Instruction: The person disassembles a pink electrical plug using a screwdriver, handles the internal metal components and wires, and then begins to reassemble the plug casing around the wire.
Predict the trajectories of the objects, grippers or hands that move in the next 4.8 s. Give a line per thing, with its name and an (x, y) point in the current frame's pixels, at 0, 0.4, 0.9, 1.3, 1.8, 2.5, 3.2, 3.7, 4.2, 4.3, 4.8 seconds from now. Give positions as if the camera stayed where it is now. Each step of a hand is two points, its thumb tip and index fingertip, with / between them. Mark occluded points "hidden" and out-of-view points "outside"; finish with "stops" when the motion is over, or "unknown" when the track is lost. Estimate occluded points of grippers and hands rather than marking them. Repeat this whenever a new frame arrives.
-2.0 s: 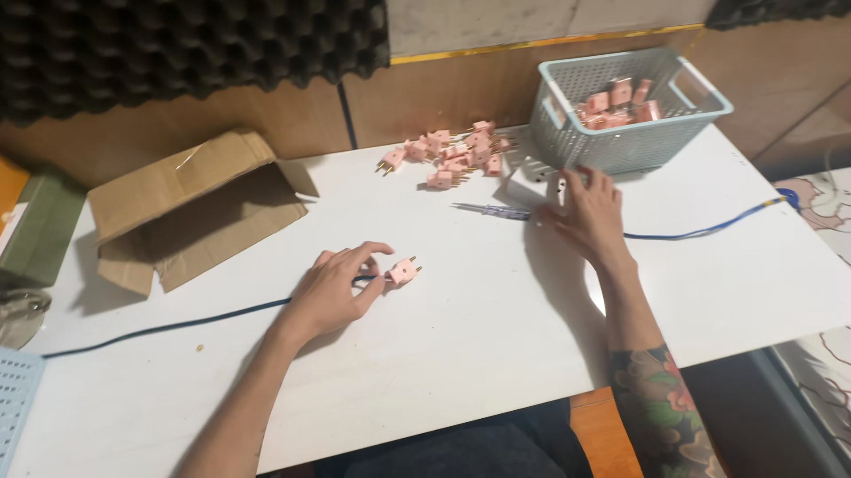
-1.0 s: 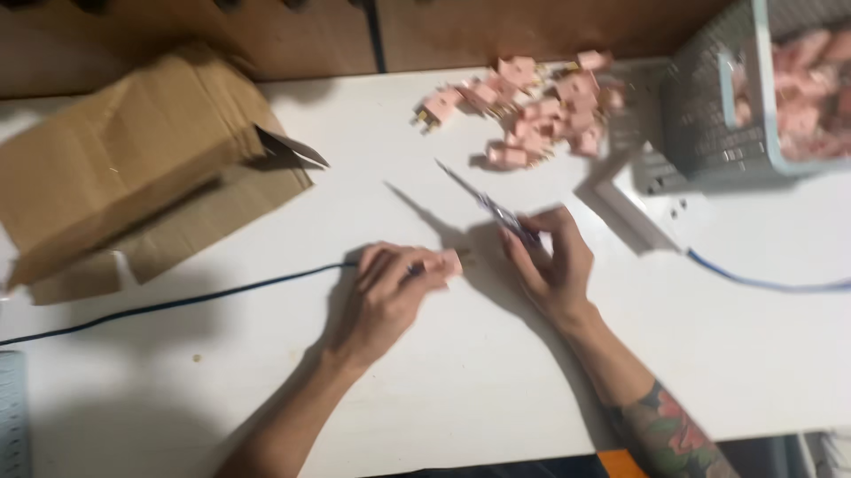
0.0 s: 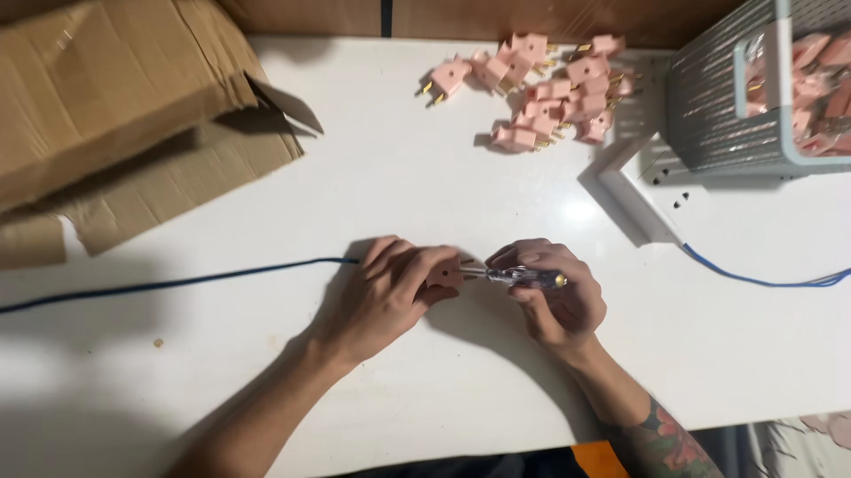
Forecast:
clear-handled tester screwdriver: (508, 275) (551, 269) (509, 283) (483, 297) (487, 287) (478, 288) (473, 285) (479, 293) (479, 303) stops
pink plug body with brass pins: (447, 272) (447, 264) (444, 269) (443, 283) (443, 288) (443, 286) (443, 286) (445, 283) (446, 285) stops
dark blue cable: (186, 280) (204, 266) (207, 274) (181, 297) (159, 310) (171, 303) (179, 299) (175, 298) (178, 307) (180, 308) (180, 322)
left hand: (455, 287)/(454, 249) (451, 277)/(454, 247) (453, 281)/(453, 252) (451, 297)/(448, 265) (450, 302)/(448, 268) (448, 301)/(445, 267) (451, 298)/(447, 265) (449, 299)/(450, 262) (448, 304)/(451, 260) stops
right hand: (515, 287)/(526, 263) (555, 295)/(586, 279) (518, 303)/(536, 279) (481, 310)/(487, 278) (497, 291)/(498, 274) (485, 292)/(483, 279) (481, 290)/(473, 269) (492, 301)/(484, 275) (489, 315)/(475, 294) (478, 330)/(474, 294) (471, 335)/(474, 296)

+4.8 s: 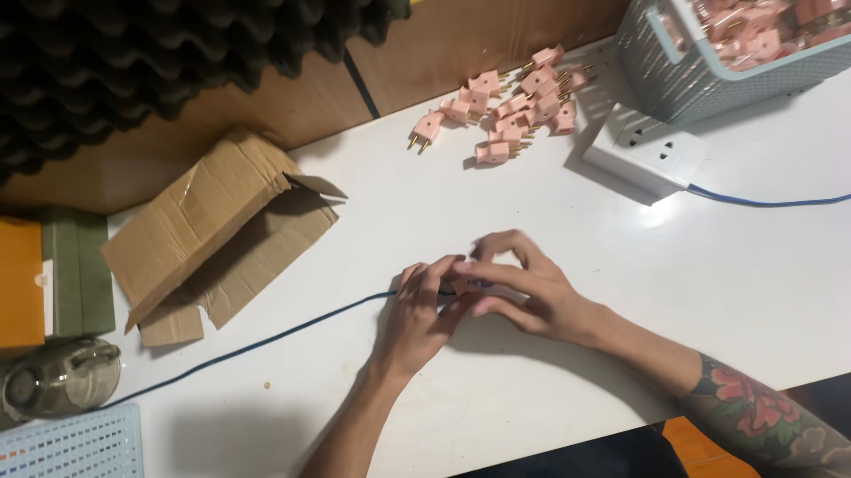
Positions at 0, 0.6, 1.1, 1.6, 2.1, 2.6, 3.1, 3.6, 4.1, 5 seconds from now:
clear-handled tester screwdriver: (475, 283) (484, 282) (514, 225) (484, 235) (535, 284) (493, 306) (480, 305) (469, 245) (496, 285) (512, 235)
pink plug body with brass pins: (461, 284) (464, 284) (452, 270) (453, 274) (401, 252) (412, 255) (381, 257) (423, 278) (432, 282) (430, 287)
dark blue cable: (266, 341) (269, 343) (244, 342) (272, 331) (263, 338) (236, 349) (215, 357) (230, 361) (230, 364) (241, 357)
small metal screw: hidden hidden hidden hidden (453, 262) (438, 265) hidden hidden hidden (428, 261)
left hand: (473, 298)/(460, 260) (474, 297)/(458, 265) (463, 285)/(454, 260) (434, 272)/(445, 254) (396, 268)/(392, 234) (417, 270)/(404, 235) (387, 274)/(382, 245) (428, 289)/(422, 263) (438, 291)/(429, 277) (410, 261)/(396, 241)
right hand: (474, 304)/(461, 268) (479, 288)/(463, 267) (539, 222)/(553, 211) (502, 239)/(497, 223) (504, 280)/(511, 271) (471, 283)/(448, 273) (463, 279)/(429, 269) (478, 260)/(473, 241) (492, 298)/(496, 290) (514, 235)/(518, 228)

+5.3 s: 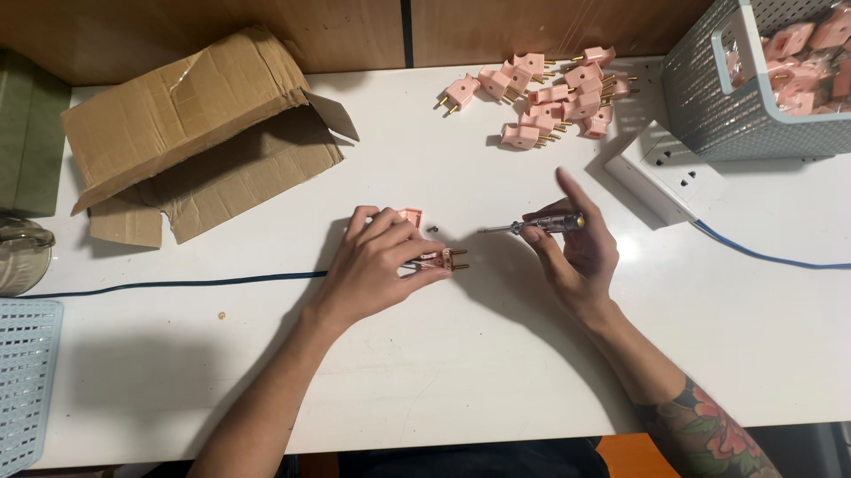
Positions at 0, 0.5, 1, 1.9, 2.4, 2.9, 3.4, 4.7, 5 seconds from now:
clear-handled tester screwdriver: (535, 224) (510, 253) (502, 262) (498, 259) (496, 258) (482, 271) (499, 259) (494, 267) (541, 237)
pink plug body with brass pins: (437, 260) (460, 277) stops
dark blue cable: (213, 281) (227, 285) (222, 282) (236, 281) (212, 291) (203, 304) (212, 295) (222, 287) (221, 285)
left hand: (449, 271)/(441, 251) (470, 284)/(450, 273) (464, 281)/(450, 270) (467, 282)/(447, 272) (474, 287)/(460, 271) (473, 298)/(466, 280) (480, 293)/(467, 278) (479, 290)/(471, 270) (477, 288)/(469, 268)
right hand: (528, 227)/(564, 175) (499, 264)/(516, 222) (497, 274)/(504, 236) (488, 271)/(497, 235) (485, 257)/(494, 240) (487, 276)/(472, 254) (491, 266)/(488, 234) (487, 277)/(487, 238) (550, 244)/(573, 207)

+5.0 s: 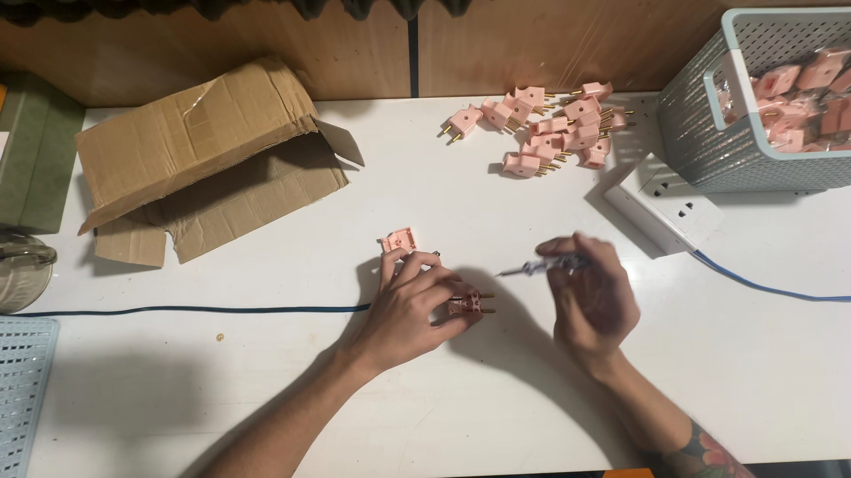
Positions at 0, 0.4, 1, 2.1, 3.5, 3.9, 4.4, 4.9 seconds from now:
clear-handled tester screwdriver: (543, 266) (546, 247) (521, 265) (533, 262) (508, 281) (498, 280) (486, 285) (492, 286)
dark blue cable: (219, 309) (233, 307) stops
left hand: (478, 314)/(470, 295) (471, 300)/(462, 274) (471, 310)/(463, 290) (471, 278)/(462, 266) (479, 315)/(461, 293) (480, 318)/(459, 294) (478, 320)/(463, 292) (479, 321)/(456, 296)
right hand: (552, 273)/(574, 237) (555, 249)/(577, 209) (522, 270)/(539, 234) (535, 267)/(553, 240) (505, 292)/(524, 267) (496, 288)/(520, 266) (487, 291)/(484, 264) (497, 295)/(495, 271)

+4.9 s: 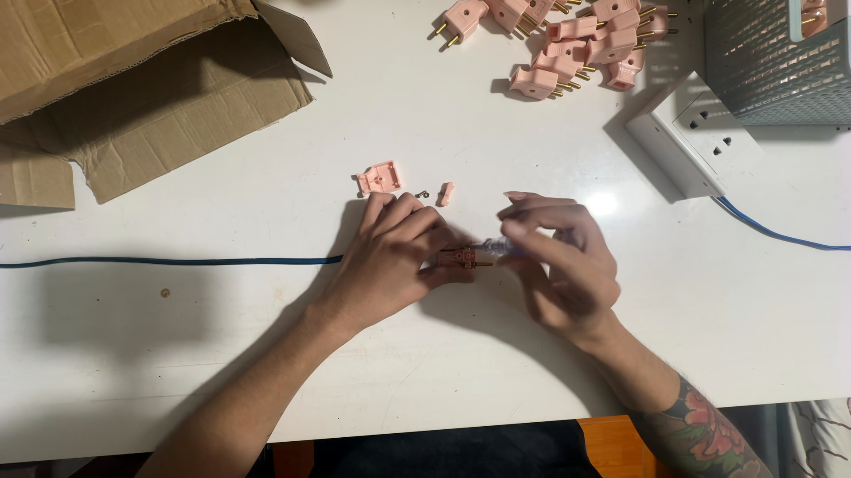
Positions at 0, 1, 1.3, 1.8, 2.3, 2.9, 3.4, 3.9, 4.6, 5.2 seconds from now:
left hand: (476, 278)/(450, 249) (476, 278)/(457, 246) (475, 278)/(454, 248) (474, 278)/(455, 246) (475, 279)/(456, 248) (473, 277)/(455, 249) (475, 278)/(454, 250) (474, 277)/(454, 247) (476, 276)/(463, 232) (472, 278)/(464, 211)
right hand: (505, 256)/(507, 229) (529, 249)/(513, 217) (508, 261)/(500, 231) (520, 257)/(509, 216) (514, 254)/(514, 207) (527, 242)/(517, 203) (525, 252)/(512, 217) (508, 255)/(512, 215) (525, 245)/(531, 214) (514, 262)/(505, 250)

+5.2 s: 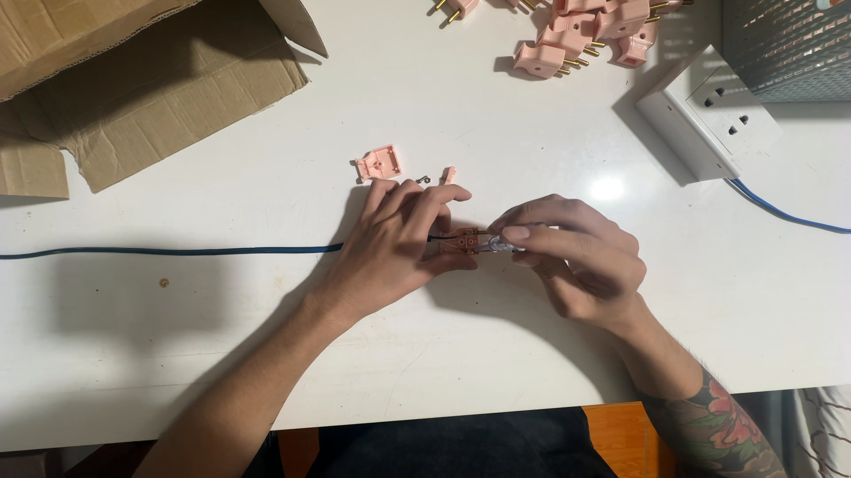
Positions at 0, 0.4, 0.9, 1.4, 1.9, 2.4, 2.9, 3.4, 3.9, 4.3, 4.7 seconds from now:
clear-handled tester screwdriver: (500, 243) (500, 245) (497, 246) (498, 248) (500, 255) (500, 251) (496, 256) (494, 255) (501, 257) (496, 261) (499, 250)
right hand: (519, 249)/(509, 236) (518, 249)/(510, 240) (518, 252)/(507, 247) (508, 257)/(502, 243) (512, 277)/(500, 242) (515, 270)/(499, 241) (506, 283)/(497, 255) (503, 283)/(497, 261) (515, 273)/(499, 246) (508, 277)/(504, 251) (513, 275)/(504, 231)

